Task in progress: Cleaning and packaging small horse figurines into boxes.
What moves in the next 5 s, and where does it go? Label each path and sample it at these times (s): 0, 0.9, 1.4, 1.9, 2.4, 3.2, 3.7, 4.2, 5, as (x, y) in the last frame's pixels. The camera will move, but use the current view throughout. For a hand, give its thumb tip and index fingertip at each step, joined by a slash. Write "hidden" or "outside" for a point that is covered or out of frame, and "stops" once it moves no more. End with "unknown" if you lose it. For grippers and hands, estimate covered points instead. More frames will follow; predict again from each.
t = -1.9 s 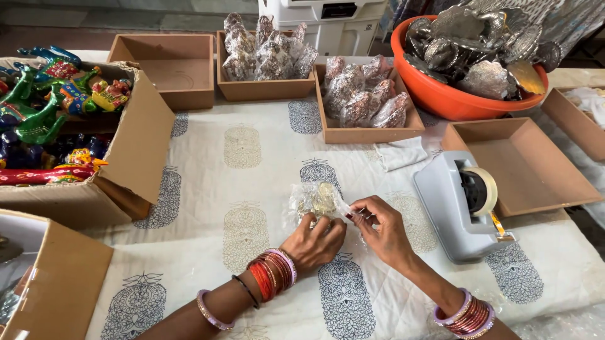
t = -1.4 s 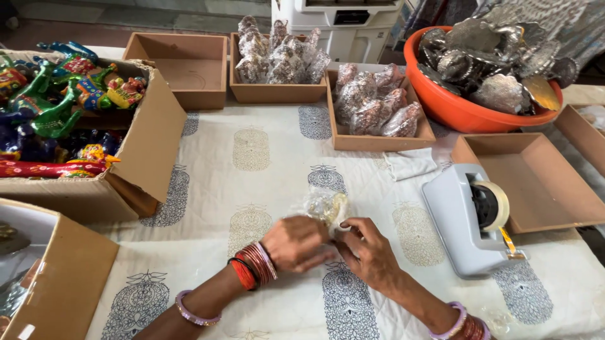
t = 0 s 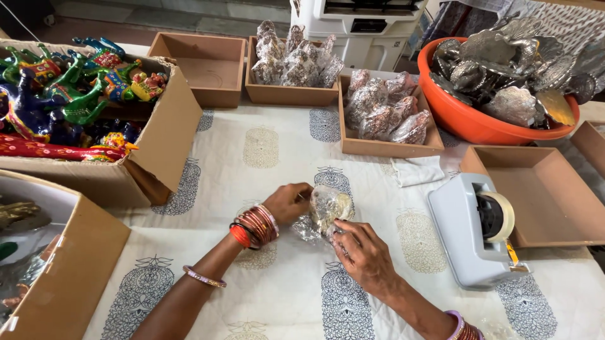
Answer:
small golden figurine: (331, 212) (333, 212) (333, 212) (333, 212) (333, 212) (333, 212) (333, 212) (333, 212) (343, 211)
clear plastic wrapping sheet: (324, 213) (343, 221) (346, 218) (342, 215) (339, 213) (359, 219) (350, 221) (358, 219) (335, 215)
left hand: (309, 203)/(309, 201) (310, 205)/(316, 200) (311, 193)/(307, 191) (309, 188)/(305, 187) (305, 192)/(305, 189) (320, 187)/(303, 162) (312, 206)/(329, 207) (350, 241)/(352, 229) (338, 231)/(338, 221)
right hand: (336, 245)/(337, 235) (394, 220)/(392, 203) (341, 245)/(344, 230) (342, 242)/(339, 230) (348, 236)/(344, 220) (408, 196)/(405, 207) (376, 220)/(376, 214) (379, 215)/(374, 210) (345, 247)/(346, 232)

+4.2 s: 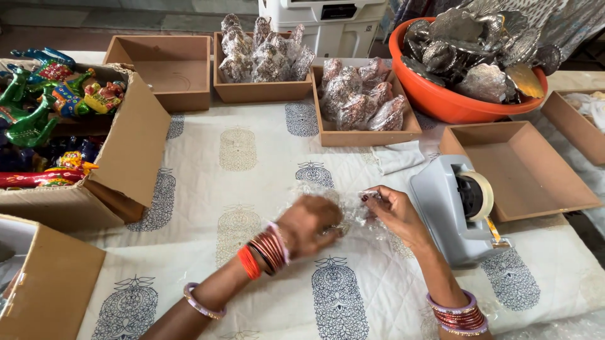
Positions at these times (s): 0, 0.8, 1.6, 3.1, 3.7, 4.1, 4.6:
clear plastic wrapping sheet: (346, 210) (322, 208) (321, 210) (316, 209) (316, 208) (323, 211) (326, 204)
left hand: (340, 233)/(341, 221) (328, 224)/(327, 214) (311, 189)/(300, 182) (304, 171)/(290, 201) (306, 180)/(282, 201) (317, 198)/(319, 194) (320, 220)/(326, 203)
right hand: (367, 202)/(361, 198) (336, 239)/(335, 224) (329, 246)/(326, 231) (331, 243)/(327, 229) (332, 240)/(328, 227) stops

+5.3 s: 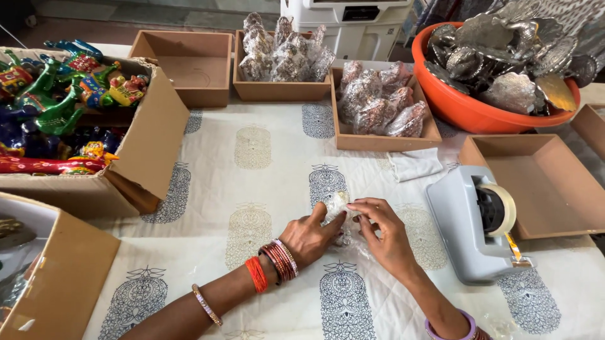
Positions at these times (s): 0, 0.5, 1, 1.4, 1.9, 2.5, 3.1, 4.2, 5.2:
small golden figurine: (337, 211) (340, 215) (342, 214) (340, 214) (347, 218) (343, 217) (344, 215) (342, 212) (345, 210)
clear plastic wrapping sheet: (340, 219) (343, 222) (345, 223) (343, 222) (353, 227) (350, 229) (349, 229) (347, 224) (349, 221)
piece of clear tape: hidden hidden hidden hidden hidden (523, 256) (532, 268) (461, 277) (351, 216)
left hand: (332, 232)/(343, 210) (341, 235)/(331, 209) (333, 239)/(341, 229) (335, 239)/(342, 226) (339, 243)/(347, 231) (338, 241)/(345, 227) (337, 241)/(344, 227) (334, 240)/(342, 224) (337, 241)/(347, 227)
right hand: (361, 220)/(350, 205) (360, 219)/(355, 212) (363, 229)/(353, 220) (356, 229)/(348, 222) (530, 218)/(531, 201) (537, 275)/(523, 256) (549, 278)/(535, 275) (478, 285)/(467, 279) (356, 223)/(351, 215)

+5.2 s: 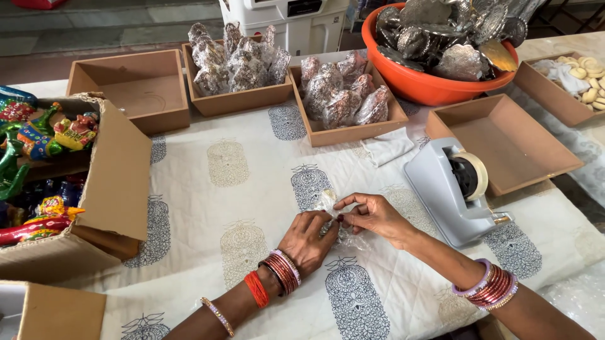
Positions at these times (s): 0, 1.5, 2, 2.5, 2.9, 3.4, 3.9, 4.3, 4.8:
small golden figurine: (330, 207) (331, 209) (324, 223) (324, 223) (312, 223) (292, 220) (300, 222) (303, 230) (296, 241)
clear plastic wrapping sheet: (336, 216) (335, 216) (323, 223) (324, 223) (313, 223) (292, 220) (299, 221) (303, 228) (295, 240)
left hand: (328, 238)/(335, 223) (335, 243)/(334, 215) (285, 206)/(297, 203) (315, 231)/(316, 208) (300, 207)/(291, 218) (283, 205)/(272, 208) (288, 217)/(280, 212) (298, 222)/(290, 214) (305, 234)/(279, 221)
right hand: (343, 218)/(337, 211) (358, 256)/(348, 230) (357, 237)/(337, 210) (347, 242)/(337, 215) (334, 227)/(334, 187) (303, 217)/(304, 204) (311, 199)/(311, 195) (315, 211)/(313, 202) (312, 225)/(317, 215)

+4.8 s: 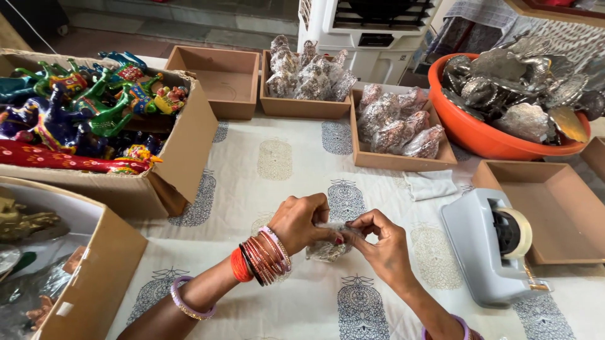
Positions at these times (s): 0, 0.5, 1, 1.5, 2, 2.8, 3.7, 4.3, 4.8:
left hand: (338, 239)/(317, 220) (327, 240)/(321, 230) (312, 255)/(315, 229) (319, 261)/(325, 233) (315, 263)/(314, 240) (323, 273)/(323, 248) (328, 268)/(330, 253) (320, 266)/(317, 237) (326, 271)/(325, 238)
right hand: (345, 234)/(352, 226) (344, 231)/(355, 225) (321, 261)/(324, 233) (333, 253)/(334, 240) (324, 260)/(332, 241) (328, 264)/(333, 249) (335, 244)/(329, 232) (336, 235)/(322, 230) (332, 243)/(313, 225)

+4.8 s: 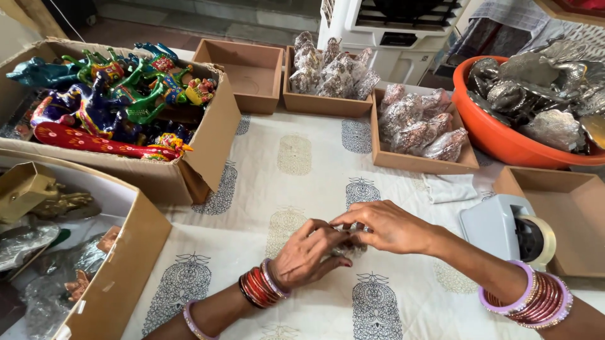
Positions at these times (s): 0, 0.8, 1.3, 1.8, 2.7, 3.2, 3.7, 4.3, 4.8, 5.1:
small golden figurine: (348, 243) (346, 247) (344, 241) (344, 241) (321, 215) (325, 209) (332, 208) (371, 161) (425, 116) (406, 108)
clear plastic wrapping sheet: (348, 243) (346, 247) (345, 240) (344, 241) (321, 213) (325, 208) (332, 208) (371, 161) (425, 116) (406, 108)
left hand: (347, 267)/(348, 234) (352, 263)/(340, 245) (348, 265)/(339, 243) (339, 262)/(340, 246) (303, 201)/(304, 208) (299, 208)/(305, 206) (317, 218)/(324, 218) (363, 179)/(362, 151) (418, 137)/(423, 100) (404, 123)/(399, 93)
right hand: (353, 240)/(335, 221) (346, 241)/(343, 231) (354, 247)/(341, 220) (360, 253)/(352, 241) (353, 225)/(358, 187) (323, 219)/(323, 208) (331, 227)/(330, 204) (375, 177)/(367, 163) (422, 131)/(420, 107) (432, 129)/(437, 96)

